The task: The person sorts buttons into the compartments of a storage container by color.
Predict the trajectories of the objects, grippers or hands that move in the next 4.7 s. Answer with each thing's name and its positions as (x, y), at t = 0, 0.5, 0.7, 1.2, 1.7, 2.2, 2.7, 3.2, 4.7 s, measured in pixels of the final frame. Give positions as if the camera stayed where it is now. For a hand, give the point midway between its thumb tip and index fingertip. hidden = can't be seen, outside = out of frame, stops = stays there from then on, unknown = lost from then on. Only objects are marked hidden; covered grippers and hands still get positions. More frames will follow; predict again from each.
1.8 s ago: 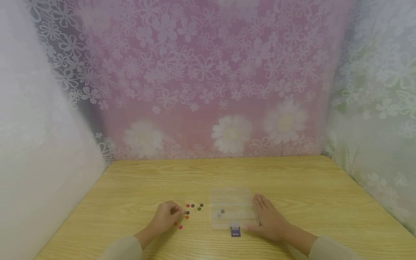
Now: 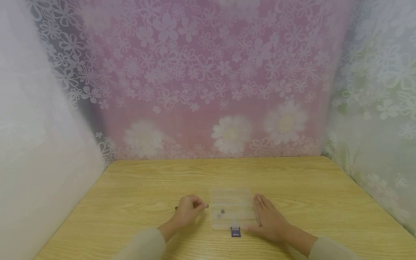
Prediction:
purple button: (207, 206) (216, 206) (220, 206) (226, 208) (228, 211) stops
left hand: (211, 206) (219, 206) (223, 206) (229, 207) (230, 211) (229, 209) (220, 204) (209, 202) (187, 209)

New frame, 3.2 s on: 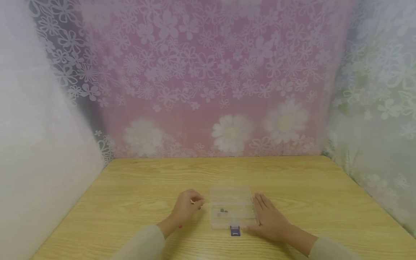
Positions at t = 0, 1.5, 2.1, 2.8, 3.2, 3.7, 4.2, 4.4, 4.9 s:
green button: (181, 212) (181, 212) (181, 212) (181, 211) (182, 211) (185, 208) (190, 208) (192, 207) (198, 207)
left hand: (209, 201) (187, 208) (186, 211) (186, 211) (186, 211) (190, 207) (194, 207) (195, 207) (200, 207)

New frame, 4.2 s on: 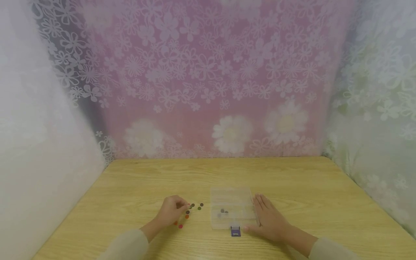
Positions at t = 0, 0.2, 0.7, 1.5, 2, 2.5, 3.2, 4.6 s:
green button: (190, 208) (192, 207) (198, 207) (207, 213) (216, 216) (220, 219) stops
left hand: (194, 207) (196, 207) (200, 207) (211, 212) (219, 215) (222, 218) (223, 219) (195, 206)

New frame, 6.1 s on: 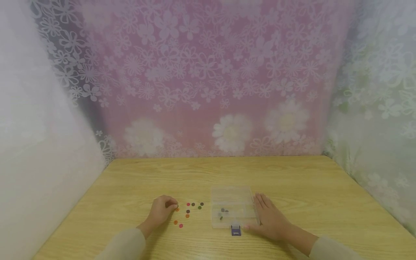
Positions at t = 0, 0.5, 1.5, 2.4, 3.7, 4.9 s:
green button: (177, 206) (177, 206) (177, 205) (180, 203) (196, 206) (214, 214)
left hand: (182, 205) (182, 206) (180, 204) (183, 203) (200, 205) (217, 213)

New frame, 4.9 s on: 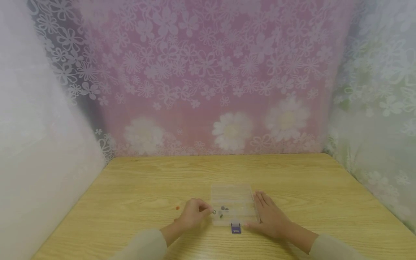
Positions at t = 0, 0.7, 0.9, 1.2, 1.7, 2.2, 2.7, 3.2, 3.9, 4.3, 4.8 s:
green button: (214, 212) (220, 217) stops
left hand: (217, 211) (223, 216) (222, 216) (223, 216) (211, 204) (203, 200) (203, 201) (205, 204) (204, 205) (204, 203) (204, 201)

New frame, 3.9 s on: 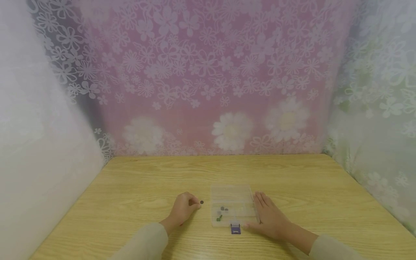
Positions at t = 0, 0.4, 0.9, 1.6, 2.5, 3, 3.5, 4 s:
green button: (200, 206) (200, 203) (201, 201) (209, 206) (222, 215) (223, 218) (222, 219) (219, 223)
left hand: (204, 206) (203, 204) (203, 201) (212, 204) (224, 214) (226, 216) (227, 217) (222, 213)

